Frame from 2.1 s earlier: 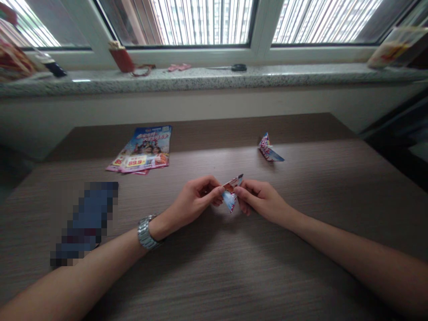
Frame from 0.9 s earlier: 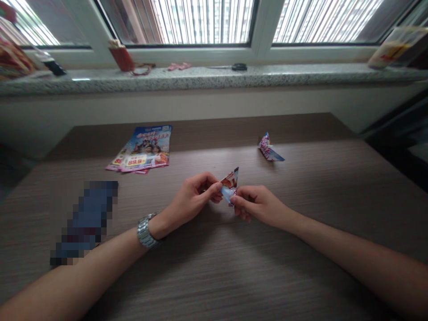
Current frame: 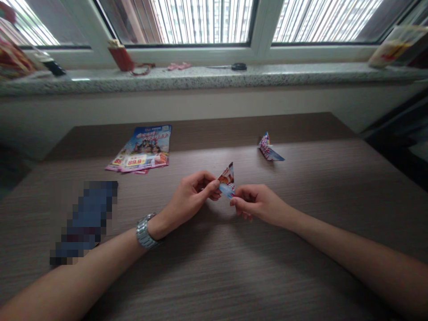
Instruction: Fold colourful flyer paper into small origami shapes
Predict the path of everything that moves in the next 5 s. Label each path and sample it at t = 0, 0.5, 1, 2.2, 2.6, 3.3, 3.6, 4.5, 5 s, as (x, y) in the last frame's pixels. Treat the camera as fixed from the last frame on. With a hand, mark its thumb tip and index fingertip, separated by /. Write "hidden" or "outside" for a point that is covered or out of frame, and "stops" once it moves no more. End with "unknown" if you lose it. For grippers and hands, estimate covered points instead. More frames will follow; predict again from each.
folded colourful flyer paper: (227, 182) (224, 179) (225, 189) (225, 195) (226, 195) (226, 195) stops
left hand: (223, 184)/(220, 188) (223, 187)/(217, 192) (225, 191)/(223, 176) (221, 197)/(222, 199) (220, 197)/(223, 198) (221, 198)/(223, 198) (224, 196)/(224, 197) (223, 188)/(223, 191) (226, 192)/(228, 190)
right hand: (228, 202)/(236, 208) (235, 189)/(237, 193) (235, 195)/(238, 199) (237, 196)/(236, 192) (238, 194)/(237, 193) (237, 192)/(236, 191) (237, 189)/(234, 190) (239, 184)/(234, 191) (236, 191)/(233, 194)

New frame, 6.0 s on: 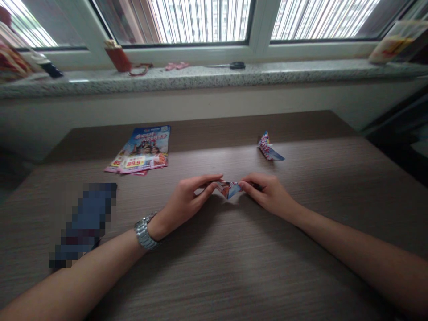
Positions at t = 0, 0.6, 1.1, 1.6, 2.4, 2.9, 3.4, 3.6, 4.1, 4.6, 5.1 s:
folded colourful flyer paper: (228, 189) (233, 186) (229, 181) (227, 181) (227, 179) (226, 179) (226, 178) (225, 178) (223, 175) (224, 178) (225, 179)
left hand: (217, 186)/(223, 176) (227, 209)/(235, 185) (224, 204)/(231, 181) (224, 206)/(233, 189) (222, 203)/(234, 189) (222, 201)/(234, 187) (222, 202)/(232, 186) (219, 199)/(230, 185) (216, 194)/(224, 177) (219, 198)/(225, 179) (219, 199)/(227, 181)
right hand: (240, 185)/(238, 189) (241, 181)/(237, 180) (229, 199)/(226, 174) (229, 199)/(225, 174) (233, 197)/(231, 172) (233, 197)/(231, 172) (236, 195)/(230, 173) (236, 195)/(230, 175) (236, 203)/(227, 182) (235, 207)/(223, 189) (238, 200)/(225, 184)

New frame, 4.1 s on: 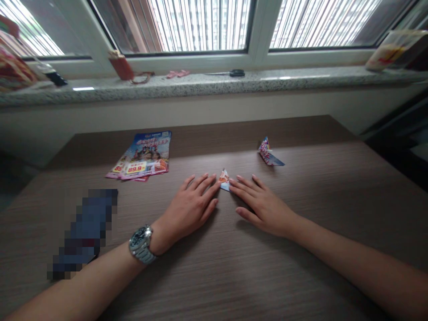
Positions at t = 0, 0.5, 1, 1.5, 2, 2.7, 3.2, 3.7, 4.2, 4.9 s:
folded colourful flyer paper: (224, 181) (225, 184) (226, 186) (224, 195) (223, 193) (227, 198) (228, 199) (225, 199) (221, 193) (223, 189)
left hand: (217, 201)/(225, 183) (220, 204)/(226, 185) (220, 206)/(227, 188) (219, 204)/(229, 192) (219, 203)/(224, 192) (220, 203)/(228, 196) (223, 207)/(228, 196) (223, 205)/(229, 194) (221, 199)/(225, 187) (223, 198)/(228, 188)
right hand: (237, 210)/(227, 188) (236, 214)/(224, 195) (238, 207)/(226, 190) (238, 209)/(225, 190) (237, 209)/(224, 194) (238, 204)/(229, 197) (237, 204)/(228, 200) (239, 202)/(229, 197) (241, 202)/(229, 189) (238, 210)/(224, 193)

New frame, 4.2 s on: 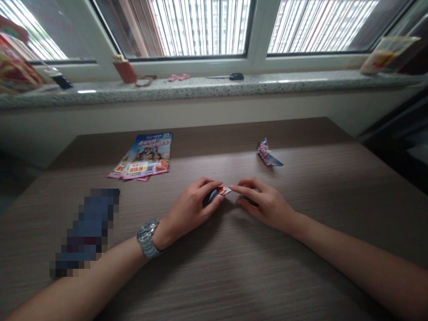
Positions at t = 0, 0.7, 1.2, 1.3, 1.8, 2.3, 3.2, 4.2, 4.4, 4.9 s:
folded colourful flyer paper: (221, 192) (223, 188) (223, 192) (223, 194) (226, 197) (229, 198) stops
left hand: (222, 198)/(225, 186) (224, 197)/(228, 187) (221, 194)/(226, 188) (222, 194)/(226, 189) (225, 198)/(226, 190) (229, 203)/(229, 192) (224, 200)/(229, 189) (226, 199)/(228, 192) (228, 201)/(228, 194) (227, 204)/(229, 199)
right hand: (241, 201)/(229, 188) (238, 209)/(224, 191) (239, 207)/(225, 195) (239, 207)/(225, 196) (239, 205)/(227, 195) (233, 201)/(231, 192) (238, 197)/(233, 189) (241, 202)/(231, 196) (238, 202)/(231, 197) (230, 212)/(229, 195)

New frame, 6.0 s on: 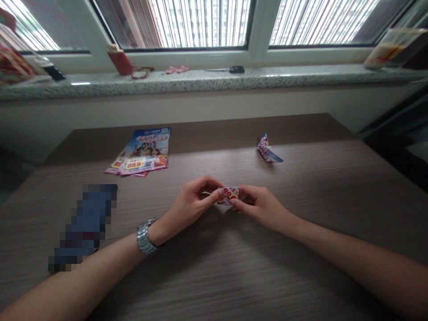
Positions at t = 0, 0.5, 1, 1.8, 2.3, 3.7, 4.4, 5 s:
folded colourful flyer paper: (228, 195) (228, 197) (227, 199) (228, 200) (228, 205) (226, 201) (225, 208) (226, 202)
left hand: (227, 193)/(226, 192) (226, 193)/(225, 194) (225, 194)/(225, 195) (226, 195)/(224, 199) (228, 200)/(226, 203) (225, 195)/(222, 199) (227, 198)/(223, 203) (225, 195)/(225, 194)
right hand: (230, 202)/(231, 204) (231, 202)/(233, 207) (230, 203)/(228, 205) (231, 200)/(228, 208) (231, 203)/(230, 212) (231, 200)/(228, 204) (228, 207)/(229, 213) (231, 200)/(231, 208)

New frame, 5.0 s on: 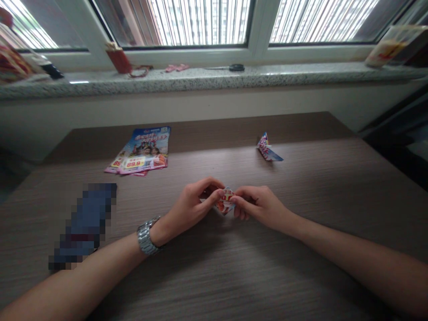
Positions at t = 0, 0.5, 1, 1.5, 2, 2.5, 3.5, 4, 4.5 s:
folded colourful flyer paper: (225, 201) (226, 193) (227, 194) (232, 188) (232, 189) (232, 193) (228, 200) stops
left hand: (225, 194)/(225, 193) (228, 198)/(226, 195) (226, 200)/(225, 199) (227, 197)/(227, 193) (227, 198)/(226, 193) (226, 197)/(226, 197) (226, 197)/(224, 204) (224, 195)/(222, 203) (225, 195)/(223, 201)
right hand: (231, 200)/(231, 207) (233, 194)/(233, 203) (231, 200)/(234, 204) (233, 195)/(236, 198) (231, 198)/(233, 199) (230, 201)/(234, 203) (229, 209)/(232, 209) (230, 201)/(231, 206) (231, 199)/(232, 205)

